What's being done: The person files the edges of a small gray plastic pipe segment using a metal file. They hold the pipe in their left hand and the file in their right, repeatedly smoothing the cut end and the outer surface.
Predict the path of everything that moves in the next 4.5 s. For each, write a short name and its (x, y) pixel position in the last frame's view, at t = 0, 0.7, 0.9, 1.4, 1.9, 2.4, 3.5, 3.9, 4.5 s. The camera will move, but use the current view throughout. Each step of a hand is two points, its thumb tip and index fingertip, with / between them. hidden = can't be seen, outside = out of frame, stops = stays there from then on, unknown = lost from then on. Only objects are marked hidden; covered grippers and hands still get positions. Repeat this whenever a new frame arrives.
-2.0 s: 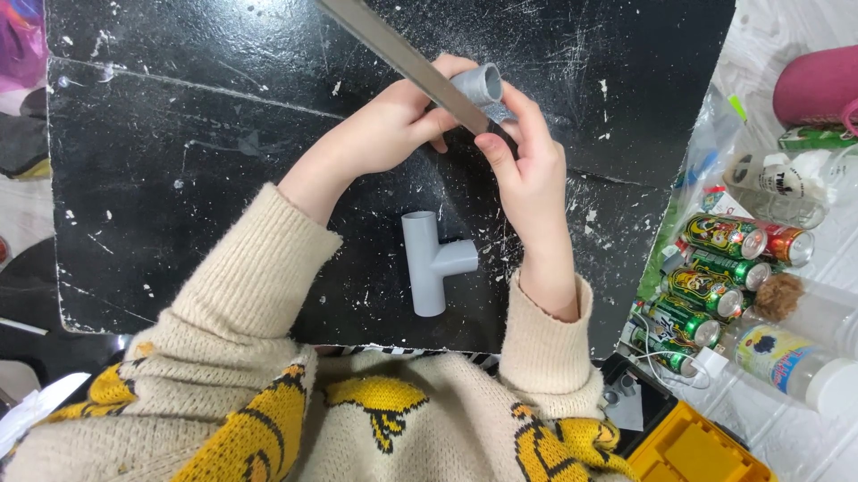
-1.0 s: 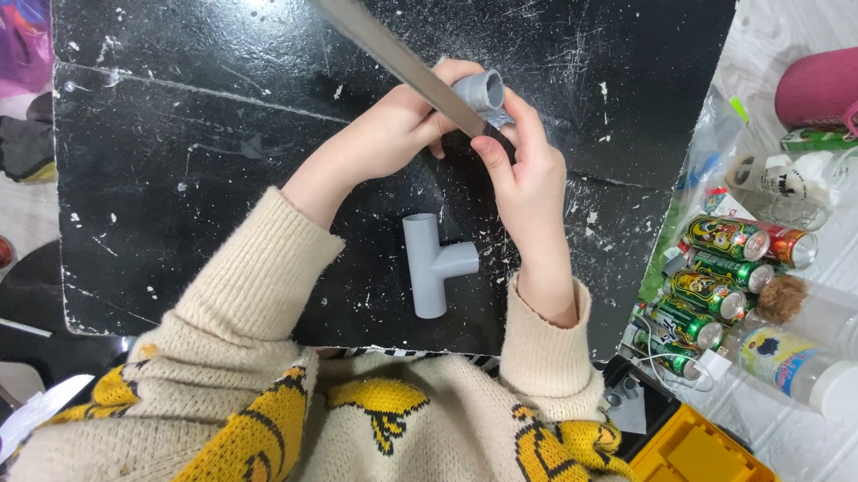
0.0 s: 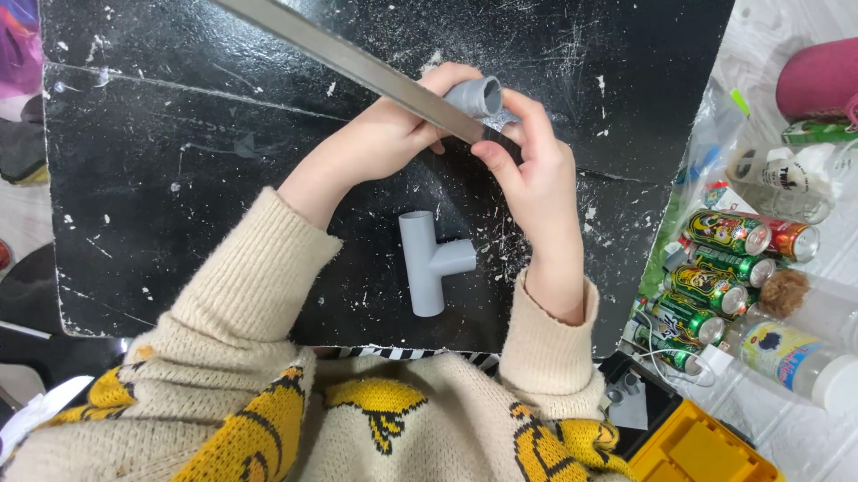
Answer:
gray plastic pipe segment: (475, 99) (475, 100) (477, 104) (476, 96) (475, 90) (476, 100) (475, 99) (449, 72) (456, 97)
flat metal file with black handle: (382, 78) (394, 76) (368, 82) (418, 65) (407, 71) (378, 66) (372, 68) (476, 49) (461, 55)
left hand: (461, 115)/(484, 90) (463, 111)/(481, 93) (462, 113)/(485, 99) (453, 110)/(465, 116) (455, 105)/(479, 85) (460, 113)/(483, 93) (459, 115)/(484, 92) (457, 95)/(466, 61) (469, 112)/(482, 76)
right hand: (477, 142)/(497, 97) (466, 136)/(497, 88) (477, 147)/(495, 94) (462, 133)/(492, 84) (464, 133)/(495, 82) (465, 139)/(494, 91) (475, 140)/(495, 92) (481, 140)/(506, 108) (494, 124)/(480, 152)

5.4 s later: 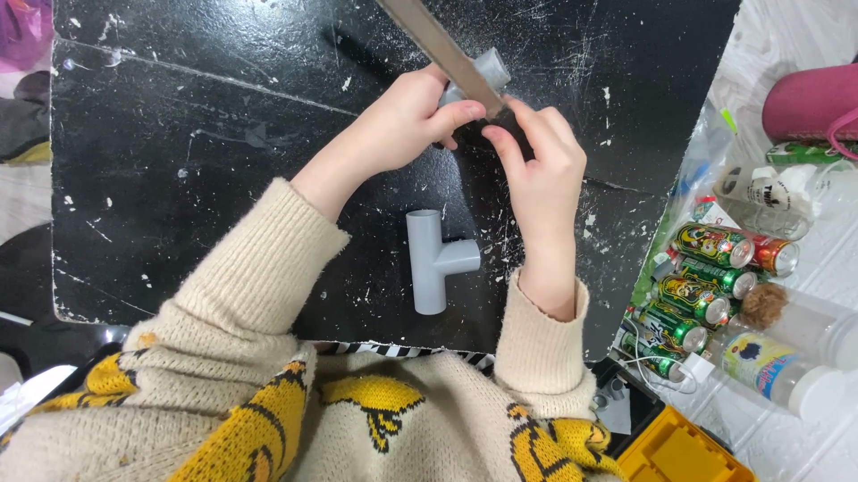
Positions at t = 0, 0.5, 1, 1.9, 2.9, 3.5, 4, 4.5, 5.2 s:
gray plastic pipe segment: (483, 75) (472, 101) (469, 90) (465, 77) (469, 91) (475, 101) (476, 96) (466, 83) (479, 114)
flat metal file with black handle: (445, 54) (485, 68) (498, 67) (493, 67) (470, 53) (476, 54) (501, 63) (490, 68) (483, 69)
left hand: (481, 106)/(482, 94) (482, 123)/(495, 79) (479, 110)/(488, 74) (470, 96)/(474, 60) (478, 106)/(487, 73) (483, 119)/(492, 87) (483, 116)/(489, 84) (471, 103)/(476, 69) (479, 132)/(485, 103)
right hand: (489, 126)/(504, 101) (518, 117)/(493, 157) (524, 116)/(500, 162) (522, 115)/(502, 172) (504, 124)/(518, 103) (507, 123)/(518, 97) (531, 120)/(496, 156) (528, 119)/(509, 171) (523, 120)/(507, 171)

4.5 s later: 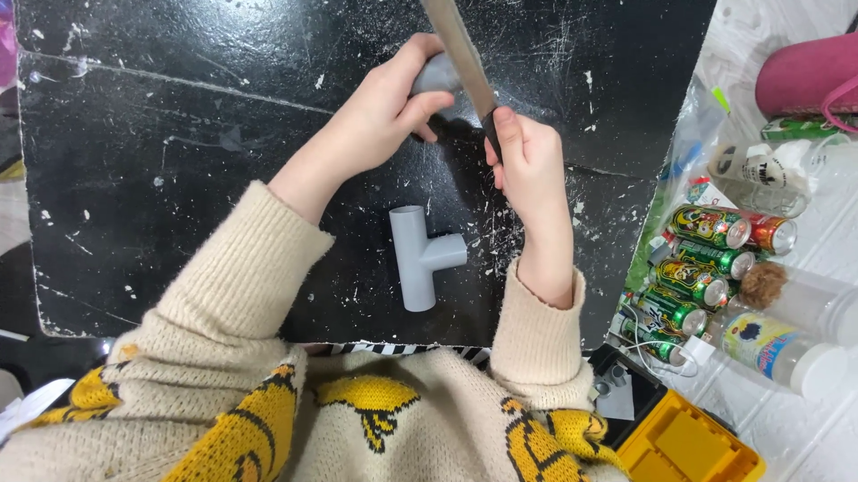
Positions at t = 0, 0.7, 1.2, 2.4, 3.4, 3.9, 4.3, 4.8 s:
gray plastic pipe segment: (438, 75) (455, 106) (456, 90) (439, 78) (438, 81) (443, 66) (429, 67) (439, 83)
flat metal file with black handle: (463, 58) (456, 59) (527, 42) (448, 46) (452, 57) (555, 42) (450, 47) (446, 45)
left hand: (445, 95)/(449, 60) (456, 124)/(460, 94) (454, 114)/(463, 82) (448, 91)/(448, 45) (448, 95)/(456, 48) (449, 91)/(452, 57) (446, 84)/(443, 26) (454, 102)/(461, 57)
right hand: (504, 108)/(490, 163) (499, 110)/(488, 162) (536, 105)/(514, 68) (494, 109)/(503, 77) (502, 110)/(491, 150) (564, 96)/(535, 78) (488, 113)/(507, 89) (494, 111)/(510, 88)

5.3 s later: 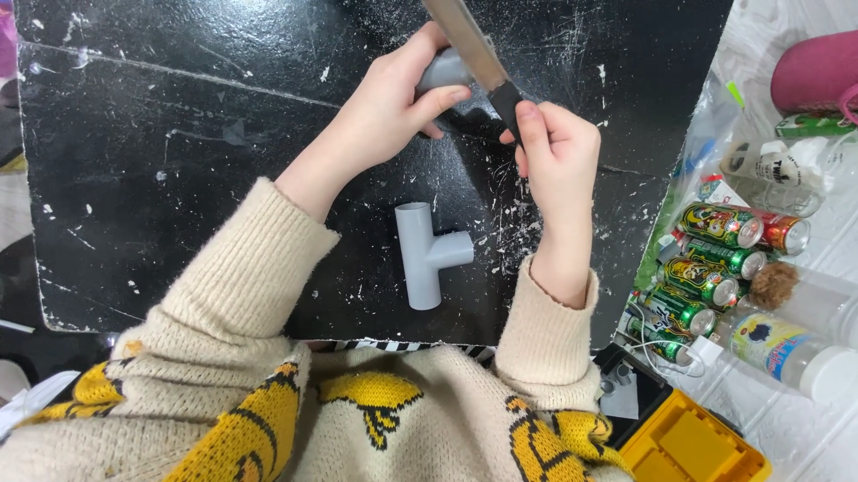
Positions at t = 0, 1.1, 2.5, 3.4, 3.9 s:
flat metal file with black handle: (469, 44) (567, 44) (473, 52) (455, 54) (474, 51)
left hand: (466, 90)/(471, 30) (466, 95)/(476, 60) (463, 96)/(471, 50) (470, 108)/(469, 59) (453, 81)/(456, 57)
right hand: (525, 101)/(518, 156) (573, 108)/(545, 162) (501, 112)/(496, 160) (515, 113)/(518, 112) (513, 106)/(515, 133)

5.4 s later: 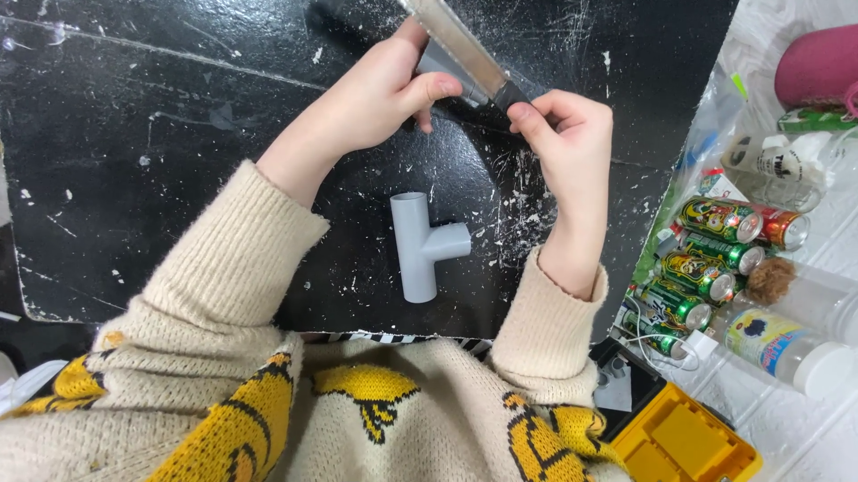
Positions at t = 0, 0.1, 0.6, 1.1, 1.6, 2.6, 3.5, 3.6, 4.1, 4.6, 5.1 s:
gray plastic pipe segment: (448, 71) (449, 74) (458, 64) (452, 49) (452, 67) (446, 74) (452, 65) stops
flat metal file with black handle: (461, 47) (454, 49) (533, 21) (474, 25) (423, 24) (422, 22) (468, 16) (403, 26) (407, 28) (390, 35) (469, 24)
left hand: (462, 81)/(453, 48) (462, 78)/(451, 51) (463, 86)/(441, 52) (460, 72)/(463, 53) (462, 98)/(475, 58) (459, 93)/(473, 63) (463, 95)/(452, 68) (463, 93)/(482, 75) (465, 90)/(481, 66) (465, 92)/(472, 60) (462, 97)/(461, 65)
right hand: (511, 104)/(513, 127) (513, 109)/(517, 129) (535, 81)/(529, 97) (510, 98)/(523, 75) (484, 97)/(518, 84) (503, 86)/(529, 71) (529, 86)/(556, 68) (507, 89)/(531, 73) (525, 88)/(547, 71) (535, 87)/(558, 74) (540, 86)/(525, 115)

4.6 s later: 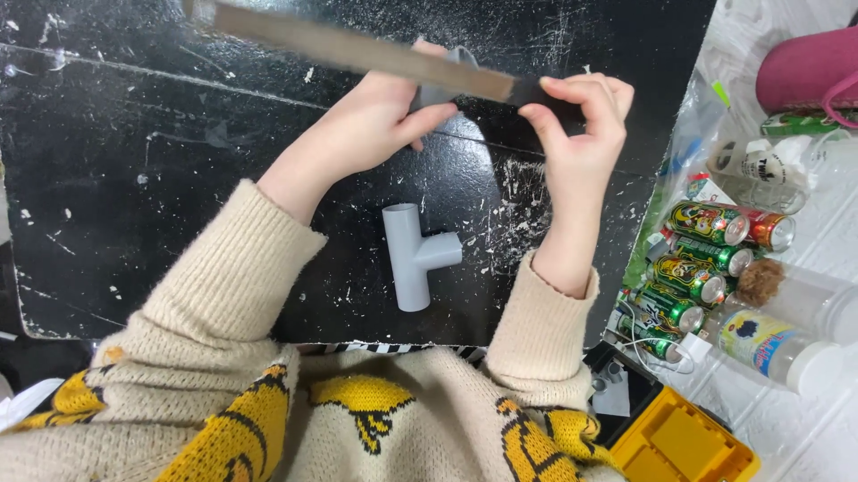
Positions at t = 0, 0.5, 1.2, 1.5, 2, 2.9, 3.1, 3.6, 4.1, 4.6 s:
gray plastic pipe segment: (442, 83) (443, 88) (448, 85) (446, 95) (444, 117) (438, 129) stops
flat metal file with black handle: (382, 56) (457, 45) (405, 58) (456, 46) (421, 64) (333, 107) (325, 131) (385, 66) (325, 136) (404, 63)
left hand: (455, 108)/(461, 79) (453, 113)/(451, 83) (458, 111)/(471, 97) (455, 124)/(459, 78) (455, 138)/(469, 110) (458, 156)/(447, 142) (457, 160)/(443, 150) (454, 162)/(471, 124) (456, 163)/(448, 150) (457, 157)/(454, 139)
right hand: (522, 102)/(544, 89) (527, 101)/(513, 128) (522, 104)/(524, 141) (539, 98)/(533, 130) (521, 105)/(524, 150) (532, 102)/(540, 152) (521, 106)/(529, 156) (553, 103)/(556, 151) (521, 109)/(535, 159) (551, 97)/(549, 149)

